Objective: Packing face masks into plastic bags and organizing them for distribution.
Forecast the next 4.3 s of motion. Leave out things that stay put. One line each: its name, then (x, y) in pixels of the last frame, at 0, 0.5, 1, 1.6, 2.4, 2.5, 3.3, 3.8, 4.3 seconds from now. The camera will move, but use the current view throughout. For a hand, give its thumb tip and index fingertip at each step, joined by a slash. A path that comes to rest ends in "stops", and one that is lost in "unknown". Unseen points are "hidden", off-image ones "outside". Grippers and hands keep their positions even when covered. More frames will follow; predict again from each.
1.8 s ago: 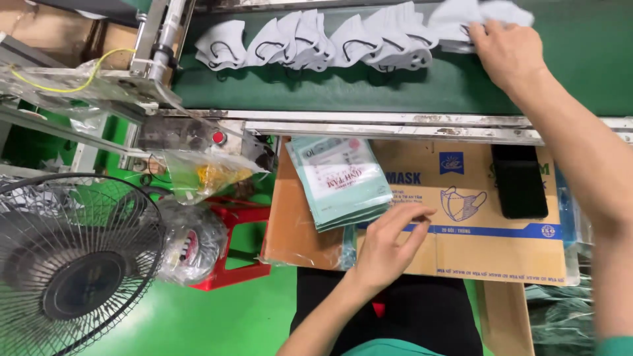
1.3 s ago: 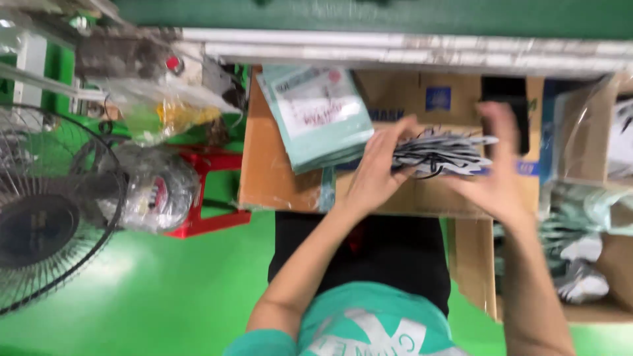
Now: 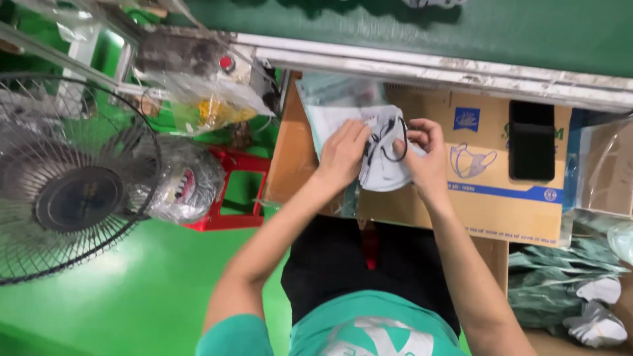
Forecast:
first stack of grey masks: (386, 150) (404, 138) (374, 154) hidden hidden hidden hidden hidden hidden
second stack of grey masks: hidden hidden hidden hidden hidden hidden outside (466, 158) (452, 167)
first mint green plastic bag: (343, 117) (392, 93) (331, 109) (387, 176) (437, 192) (433, 188) hidden hidden hidden
left hand: (359, 146)/(368, 132) (394, 165)/(383, 154) (365, 151)/(355, 138) (394, 172)/(399, 149) (410, 175)/(411, 167) (419, 179)/(420, 171) (430, 143)/(433, 118) (440, 175)/(446, 122) (438, 190)/(425, 128)
right hand: (397, 142)/(401, 130) (421, 147)/(430, 134) (402, 166)/(395, 156) (411, 185)/(417, 169) (460, 168)/(464, 160) (448, 176)/(452, 168) outside (459, 188)/(508, 120) (439, 189)/(484, 131)

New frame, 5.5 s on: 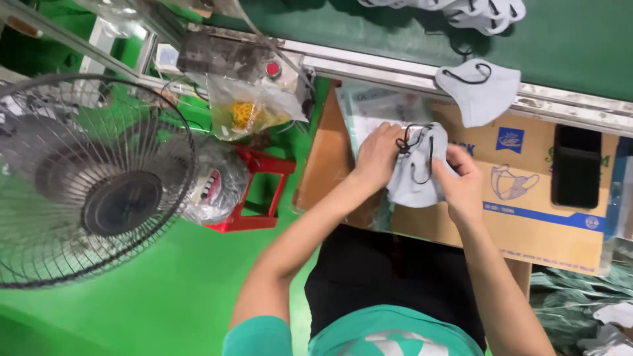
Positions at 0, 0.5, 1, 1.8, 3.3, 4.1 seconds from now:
second stack of grey masks: (418, 165) (409, 164) (446, 179) hidden hidden hidden
third stack of grey masks: (485, 13) (485, 13) (485, 13) (485, 13) (485, 13) (612, 170)
single grey mask: (480, 90) (480, 90) (480, 90) (480, 90) (459, 87) (538, 60)
second mint green plastic bag: (386, 124) (381, 125) (420, 153) (529, 235) hidden hidden
left hand: (401, 146)/(402, 143) (399, 172)/(396, 168) (438, 189)/(427, 171) (515, 240)/(520, 220) (466, 112)/(428, 98) (500, 93)/(510, 73)
right hand: (435, 161)/(436, 148) (417, 164)/(431, 152) (468, 177)/(493, 154) (510, 228)/(528, 207) outside (590, 172)/(582, 140)

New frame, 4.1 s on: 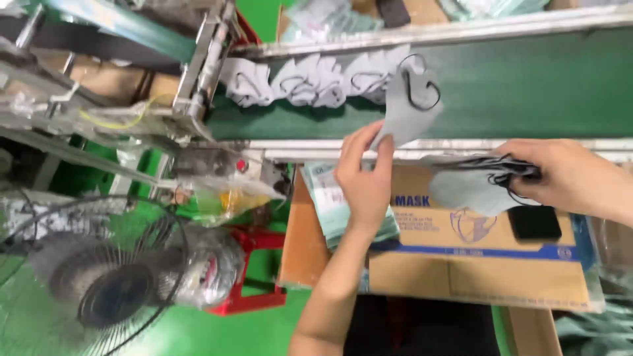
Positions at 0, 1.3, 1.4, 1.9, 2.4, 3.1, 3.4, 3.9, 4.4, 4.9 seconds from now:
third stack of grey masks: (483, 181) (464, 213) (467, 217) (468, 222) (464, 213) (383, 189) (388, 192) (387, 198) (369, 211) (364, 190)
third mint green plastic bag: (336, 203) (336, 203) (336, 203) (336, 203) (336, 203) (329, 140) (326, 115) (336, 99) (342, 116) (274, 132)
left hand: (384, 131)/(379, 117) (447, 240)/(440, 180) (450, 241)/(438, 177) (455, 249)/(442, 187) (440, 232)/(438, 192) (357, 198)/(361, 188) (357, 203)/(359, 192) (354, 201)/(357, 186) (356, 194)/(357, 183) (346, 194)/(343, 187)
right hand: (509, 187)/(497, 160) (452, 240)/(496, 176) (459, 237)/(501, 181) (447, 251)/(508, 187) (469, 228)/(479, 203) (404, 186)/(401, 173) (410, 193)/(405, 185) (408, 199)/(406, 188) (385, 206)/(383, 193) (386, 194)/(394, 183)

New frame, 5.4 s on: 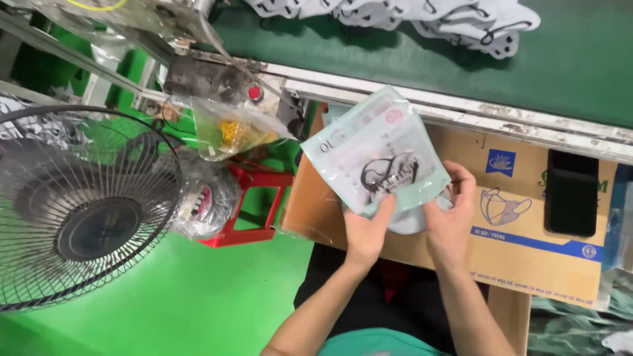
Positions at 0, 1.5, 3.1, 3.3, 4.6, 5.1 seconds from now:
third stack of grey masks: (404, 190) (438, 213) hidden hidden hidden hidden
fourth stack of grey masks: (473, 23) (473, 23) hidden (498, 168) (478, 224) (493, 193)
third mint green plastic bag: (376, 153) (439, 198) hidden hidden hidden hidden
left hand: (392, 197)/(383, 178) (406, 191)/(407, 185) (529, 191)/(542, 123) (513, 195)/(534, 149) (471, 233)/(481, 188) (382, 185)/(388, 173)
right hand: (423, 189)/(443, 166) (480, 180)/(478, 176) unknown

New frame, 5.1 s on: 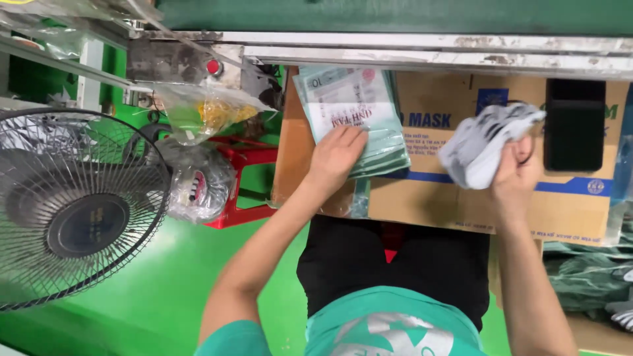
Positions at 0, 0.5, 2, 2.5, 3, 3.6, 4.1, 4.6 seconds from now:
fourth stack of grey masks: (488, 143) (384, 144) (388, 132) (378, 149) (377, 124) (387, 177) (412, 222) (427, 202)
fourth mint green plastic bag: (349, 111) (335, 109) (354, 112) (348, 123) (384, 125) (388, 176) (413, 210) (427, 196)
left hand: (360, 152)/(364, 138) (353, 163)/(358, 144) (373, 145)/(366, 142) (373, 155)/(361, 134) (419, 206)/(421, 193) (352, 185)/(350, 177) (367, 192)/(367, 193) (401, 191)/(400, 177)
right hand: (505, 145)/(498, 139) (407, 143)/(402, 124) (399, 145)/(409, 133) (398, 143)/(418, 118) (427, 160)/(423, 154) (447, 168)/(467, 148) (455, 174)/(456, 175) (445, 187)/(453, 184)

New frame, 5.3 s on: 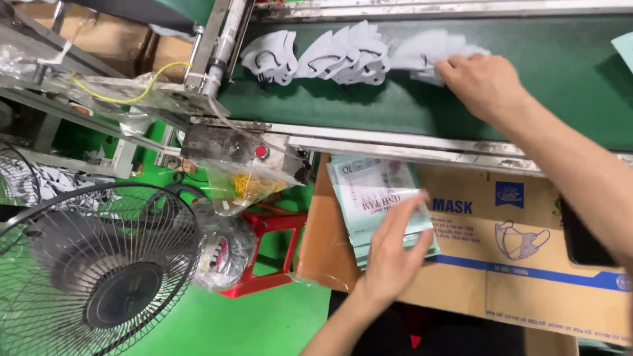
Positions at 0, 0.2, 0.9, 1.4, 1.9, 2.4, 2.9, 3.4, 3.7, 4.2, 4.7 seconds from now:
fifth stack of grey masks: (435, 55) (428, 166) (505, 274) (511, 243) (416, 234) (434, 246) (441, 254) (448, 216) (433, 278) (440, 283) (443, 313)
fifth mint green plastic bag: (378, 198) (378, 198) (378, 198) (375, 183) (367, 180) (405, 207) (409, 208) (443, 207) (424, 267) (438, 267) (444, 294)
left hand: (431, 231)/(422, 194) (438, 203)/(436, 163) (492, 307)/(474, 231) (421, 243)/(429, 228) (383, 219)/(384, 212) (420, 247)/(419, 240) (432, 260)/(424, 240) (458, 291)/(454, 283) (432, 300)/(434, 277) (401, 275)/(401, 261) (409, 285)/(406, 283)
right hand: (461, 87)/(440, 71) (489, 199)/(470, 159) (485, 283)/(537, 237) (523, 245)/(526, 233) (441, 224)/(440, 213) (439, 246)/(449, 236) (452, 241)/(474, 227) (465, 261)/(466, 252) (456, 288)/(456, 263) (487, 262)/(491, 248) (492, 267)/(492, 268)

